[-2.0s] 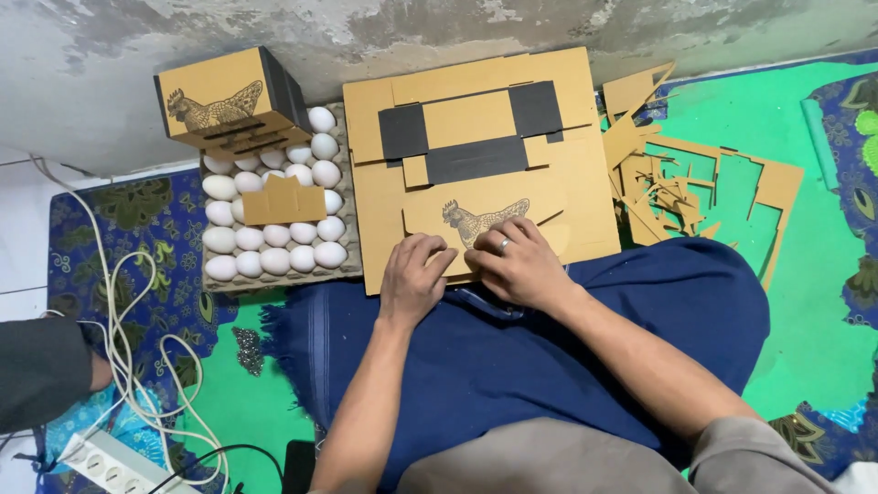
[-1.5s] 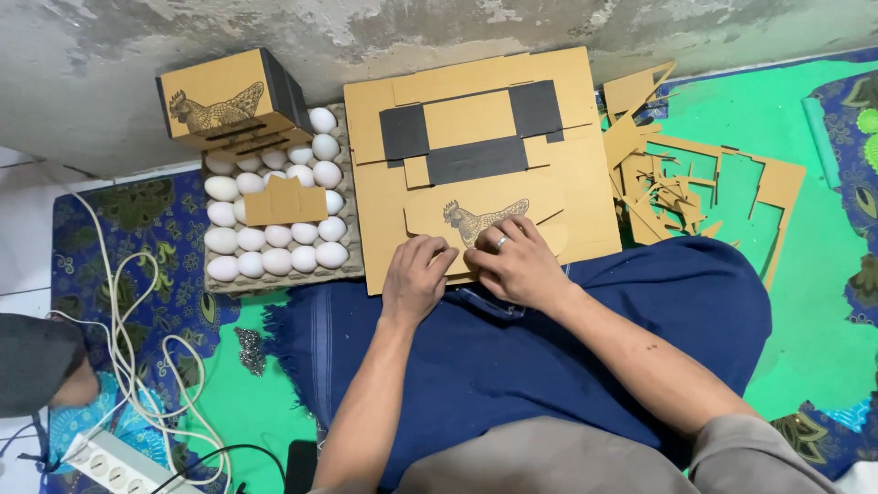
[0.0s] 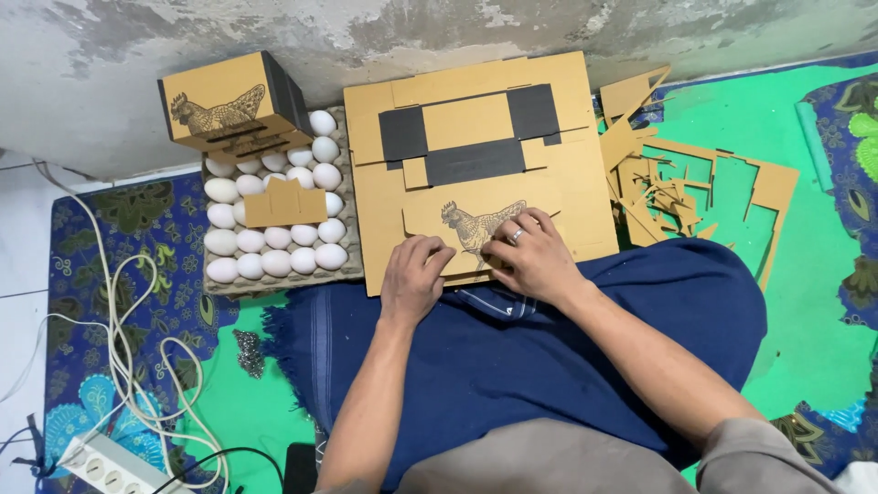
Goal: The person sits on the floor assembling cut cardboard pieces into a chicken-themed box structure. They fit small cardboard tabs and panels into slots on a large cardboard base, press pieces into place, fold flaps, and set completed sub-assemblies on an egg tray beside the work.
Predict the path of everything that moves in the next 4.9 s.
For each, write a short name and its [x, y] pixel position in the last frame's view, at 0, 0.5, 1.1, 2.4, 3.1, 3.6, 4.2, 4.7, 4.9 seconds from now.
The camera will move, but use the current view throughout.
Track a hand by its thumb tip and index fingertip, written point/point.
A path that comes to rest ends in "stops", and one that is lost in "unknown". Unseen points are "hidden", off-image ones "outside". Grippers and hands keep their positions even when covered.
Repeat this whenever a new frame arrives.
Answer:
small tan cardboard strip: hidden hidden hidden hidden [388, 223] [506, 215] [500, 219] [529, 205] [530, 205]
left hand: [436, 258]/[452, 251] [431, 258]/[451, 250] [426, 258]/[446, 248] [450, 267]/[436, 251] [370, 239]/[371, 239] [480, 235]/[473, 198] [488, 214]/[467, 179] [518, 217]/[503, 175] [483, 216]/[457, 178]
right hand: [492, 261]/[493, 248] [495, 262]/[498, 249] [506, 254]/[513, 248] [502, 259]/[509, 246] [491, 268]/[497, 244] [511, 213]/[515, 211] [505, 231]/[509, 224] [529, 220]/[530, 195] [527, 220]/[529, 200]

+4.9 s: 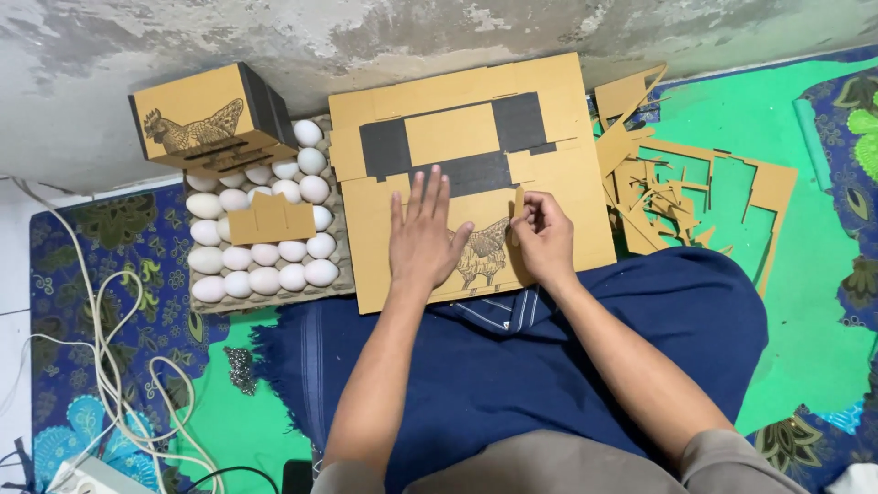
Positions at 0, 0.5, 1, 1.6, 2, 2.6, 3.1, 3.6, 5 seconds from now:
die-cut cardboard box blank with chicken print: [460, 176] [460, 176] [460, 176] [459, 188] stops
small tan cardboard strip: [520, 207] [517, 206] [522, 205] [528, 191] [477, 198] [460, 192] [461, 192] [464, 192] [470, 192]
left hand: [471, 220]/[444, 181] [500, 257]/[479, 210] [432, 232]/[396, 199] [392, 189]/[405, 186] [400, 202]/[435, 211] [405, 203]/[436, 222] stops
right hand: [517, 222]/[518, 201] [516, 220]/[515, 200] [520, 218]/[522, 195] [513, 200]/[517, 193] [472, 198]/[476, 195] [447, 195]/[452, 187] [449, 197]/[453, 189] [451, 197]/[456, 190] [459, 197]/[464, 192]

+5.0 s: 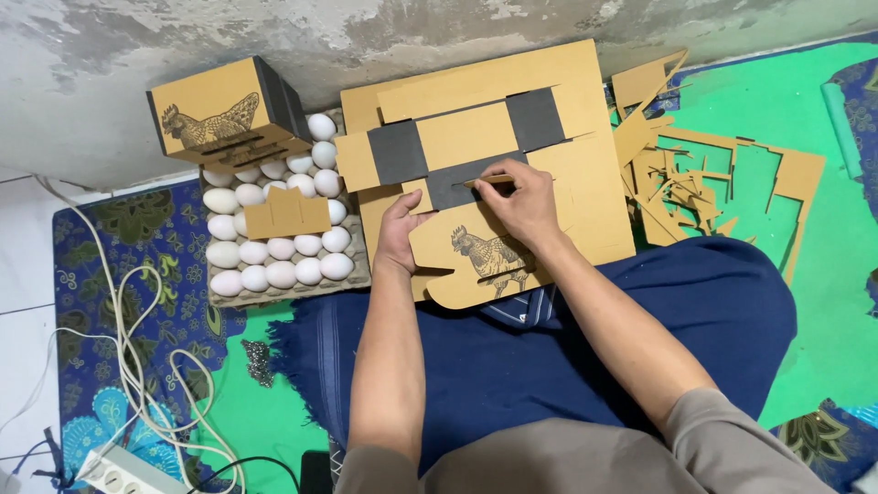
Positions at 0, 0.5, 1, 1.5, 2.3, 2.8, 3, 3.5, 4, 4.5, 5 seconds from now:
die-cut cardboard box blank with chicken print: [477, 181] [477, 182] [478, 183] [476, 180] [447, 198] [449, 191] [434, 197] [451, 195] stops
small tan cardboard strip: [488, 180] [494, 181] [501, 179] [535, 167] [561, 163] [563, 163] [563, 161] [565, 162] [563, 164] [567, 163] hidden
small black cardboard strip: hidden hidden hidden hidden hidden hidden [369, 235] [378, 237] [377, 239] [359, 196] [486, 182]
left hand: [415, 190]/[447, 209] [414, 189]/[447, 208] [413, 186]/[447, 206] [404, 182]/[445, 200] [402, 225]/[394, 215] [397, 233]/[375, 212] [375, 237]/[353, 223] [353, 239]/[344, 235] [367, 238]/[350, 234] [342, 214]/[327, 212] [473, 200]/[461, 194]
right hand: [477, 185]/[483, 180] [482, 183]/[486, 178] [490, 183]/[493, 179] [522, 170]/[527, 164] [546, 166]/[555, 159] [548, 166]/[559, 156] [549, 165]/[560, 157] [549, 165]/[559, 158] [545, 168]/[556, 160] [551, 167]/[560, 159] [585, 149]/[608, 126]

